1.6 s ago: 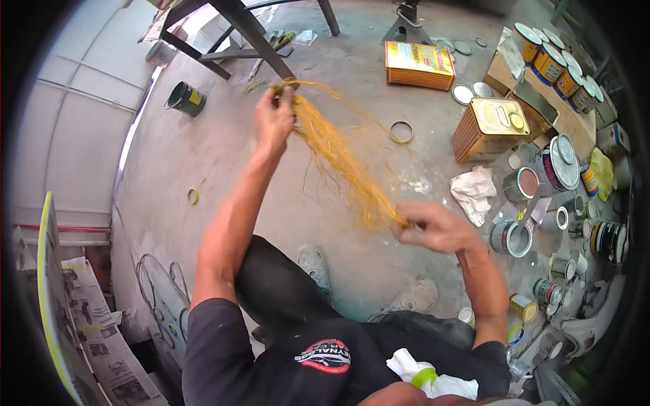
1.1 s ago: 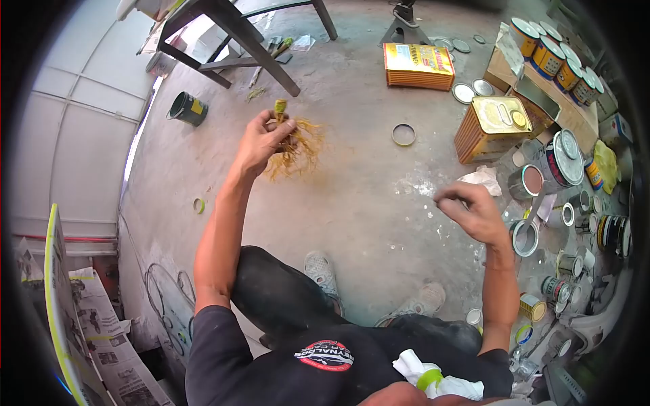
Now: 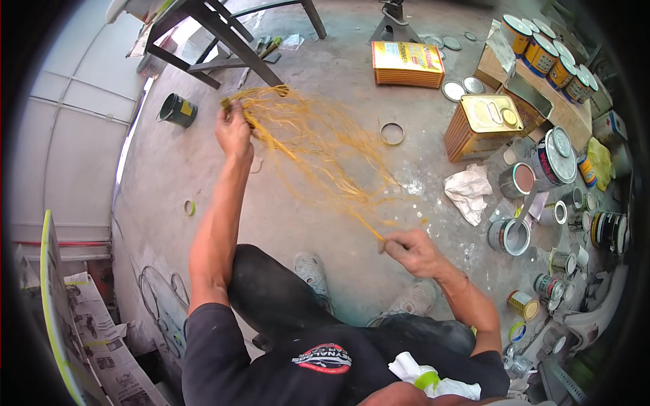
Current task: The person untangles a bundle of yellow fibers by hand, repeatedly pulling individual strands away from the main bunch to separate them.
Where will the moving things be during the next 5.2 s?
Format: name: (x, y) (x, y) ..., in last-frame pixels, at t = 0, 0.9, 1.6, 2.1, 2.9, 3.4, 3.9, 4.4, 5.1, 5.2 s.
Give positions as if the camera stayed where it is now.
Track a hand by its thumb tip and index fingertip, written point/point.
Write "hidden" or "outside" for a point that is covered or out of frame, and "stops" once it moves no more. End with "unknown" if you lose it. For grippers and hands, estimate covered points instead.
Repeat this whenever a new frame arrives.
yellow fiber bundle with green-taped end: (300, 147) (365, 151) (360, 161) (237, 150) (389, 161) (377, 189) (368, 190) (375, 193) (248, 162) (259, 162)
left hand: (235, 102)/(239, 104) (356, 154)/(346, 118) (359, 144)/(358, 141) (201, 137)/(200, 140) (382, 176)/(383, 147) (381, 179)/(382, 156) (360, 177)/(347, 173) (371, 173)/(374, 170) (224, 125)/(225, 131) (267, 122)/(265, 126)
right hand: (385, 246)/(381, 247) (372, 173)/(365, 165) (377, 170)/(376, 177) (486, 272)/(492, 269) (385, 194)/(380, 180) (385, 207)/(384, 195) (389, 212)/(387, 199) (395, 194)/(395, 191) (463, 247)/(462, 247) (444, 226)/(445, 220)

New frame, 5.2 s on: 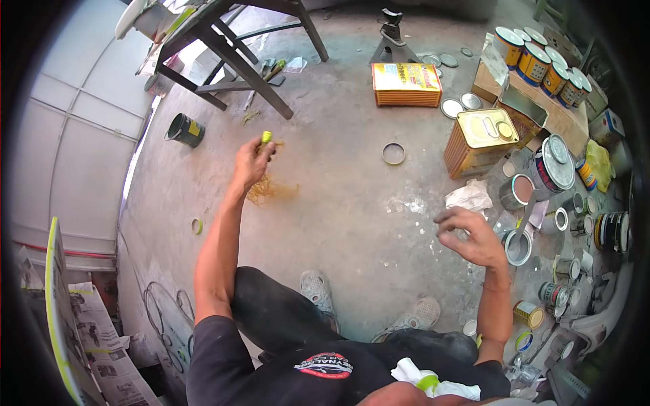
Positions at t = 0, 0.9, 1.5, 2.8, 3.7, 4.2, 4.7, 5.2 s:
yellow fiber bundle with green-taped end: (266, 183) (368, 217) (269, 175) (274, 185) (363, 220) (268, 171) (326, 217) (359, 217)
left hand: (273, 145)/(271, 148) (385, 190)/(382, 193) (219, 141)/(222, 147) (213, 147)/(216, 152) (370, 205)/(368, 206) (209, 140)/(216, 149) (348, 191)/(357, 191) (357, 187)/(358, 180)
right hand: (441, 239)/(443, 234) (383, 213)/(390, 204) (398, 293)/(400, 288) (389, 263)/(390, 261) (371, 227)/(367, 224) (400, 263)/(400, 260) (381, 206)/(381, 188) (385, 231)/(375, 226)

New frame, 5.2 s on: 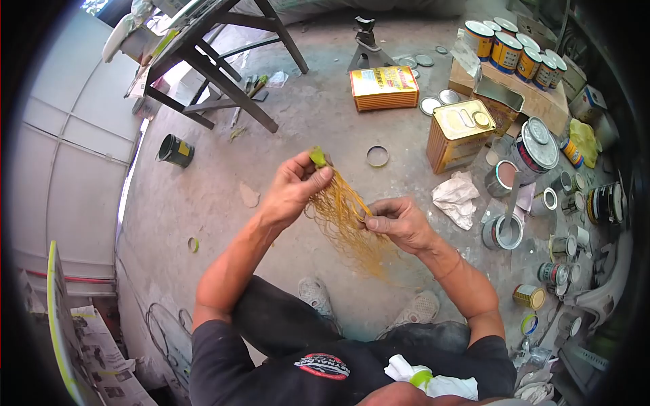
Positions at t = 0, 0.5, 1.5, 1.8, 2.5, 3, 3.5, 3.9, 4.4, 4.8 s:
yellow fiber bundle with green-taped end: (342, 211) (236, 179) (352, 220) (336, 202) (310, 200) (351, 211) (271, 190) (310, 188) (361, 226) (343, 202)
left hand: (337, 183)/(338, 177) (195, 152)/(194, 160) (352, 191)/(347, 189) (320, 150)/(319, 151) (318, 171)/(314, 175) (352, 182)/(350, 184) (219, 155)/(217, 161) (301, 167)/(299, 169) (353, 219)/(348, 206) (325, 167)/(321, 163)
right hand: (368, 222)/(359, 219) (402, 244)/(401, 238) (362, 204)/(363, 200) (368, 214)/(362, 221) (370, 204)/(367, 202) (364, 214)/(363, 210) (394, 257)/(396, 254) (392, 218)/(390, 214) (366, 221)/(361, 216) (360, 239)/(361, 229)

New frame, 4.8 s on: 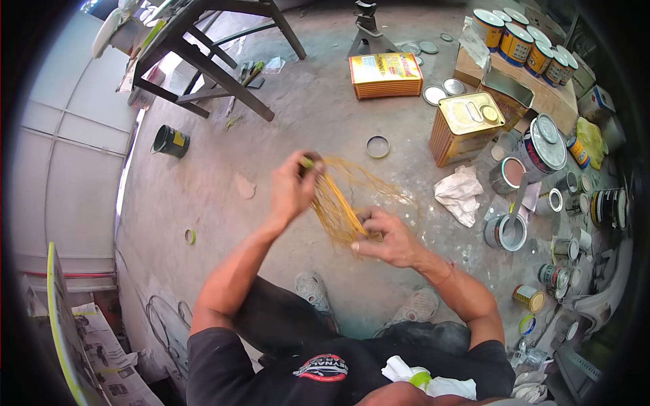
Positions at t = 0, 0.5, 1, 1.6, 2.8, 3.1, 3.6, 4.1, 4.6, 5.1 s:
yellow fiber bundle with green-taped end: (340, 203) (237, 188) (346, 211) (299, 194) (351, 208) (348, 204) (240, 150) (315, 216) (301, 164) (267, 141)
left hand: (321, 164)/(316, 160) (194, 175)/(190, 179) (338, 191)/(333, 181) (253, 145)/(256, 148) (341, 190)/(339, 180) (344, 180)/(344, 179) (215, 148)/(215, 147) (311, 184)/(297, 149) (312, 235)/(319, 234) (265, 232)/(271, 232)
right hand: (357, 244)/(359, 232) (481, 275)/(482, 264) (357, 208)/(352, 197) (366, 278)/(370, 278) (364, 190)/(357, 187) (358, 204)/(353, 212) (456, 218)/(447, 221) (306, 201)/(316, 153) (266, 76)/(287, 87) (259, 86)/(274, 76)

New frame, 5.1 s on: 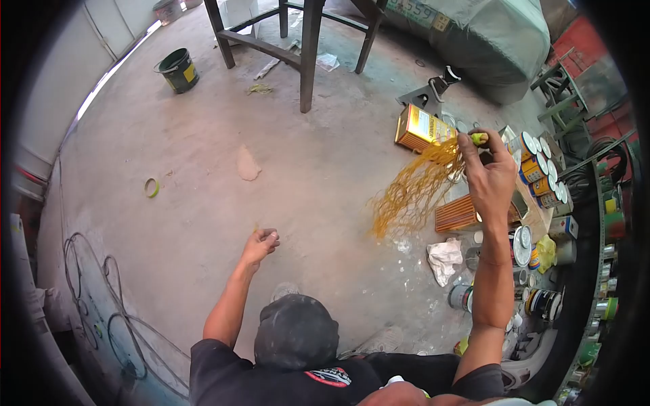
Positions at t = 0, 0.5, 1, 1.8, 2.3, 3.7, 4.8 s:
yellow fiber bundle with green-taped end: (421, 178) (347, 205) (296, 213) (345, 217) (414, 214) (435, 277) (435, 258)
left hand: (276, 232)/(275, 232) (287, 246)/(293, 251) (276, 219)/(249, 171) (347, 225)/(343, 206) (435, 197)/(437, 178) (450, 254)/(448, 242) (447, 231)/(443, 228)
right hand: (463, 139)/(470, 139) (305, 243)/(307, 236) (352, 175)/(352, 168) (398, 232)/(399, 233) (429, 200)/(434, 186) (458, 262)/(457, 250) (449, 261)/(435, 262)

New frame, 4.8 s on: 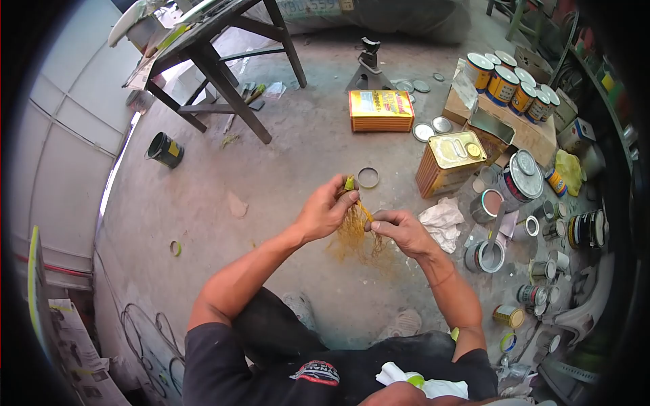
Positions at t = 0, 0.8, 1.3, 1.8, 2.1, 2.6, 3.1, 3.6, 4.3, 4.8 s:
yellow fiber bundle with green-taped end: (357, 225) (221, 195) (323, 210) (363, 230) (337, 214) (231, 175) (338, 221) (360, 233) (229, 181) (343, 224)
left hand: (356, 194)/(356, 193) (161, 179)/(162, 183) (332, 202)/(334, 195) (362, 214)/(363, 207) (323, 178)/(327, 173) (184, 149)/(182, 149) (342, 203)/(337, 202) (355, 211)/(358, 202) (184, 154)/(182, 159) (346, 198)/(342, 201)
right hand: (373, 224)/(365, 230) (392, 255)/(386, 260) (362, 213)/(361, 199) (372, 220)/(362, 219) (371, 232)/(365, 234) (402, 259)/(405, 259) (349, 229)/(348, 218) (371, 220)/(364, 225) (397, 262)/(403, 263) (363, 227)/(360, 218)

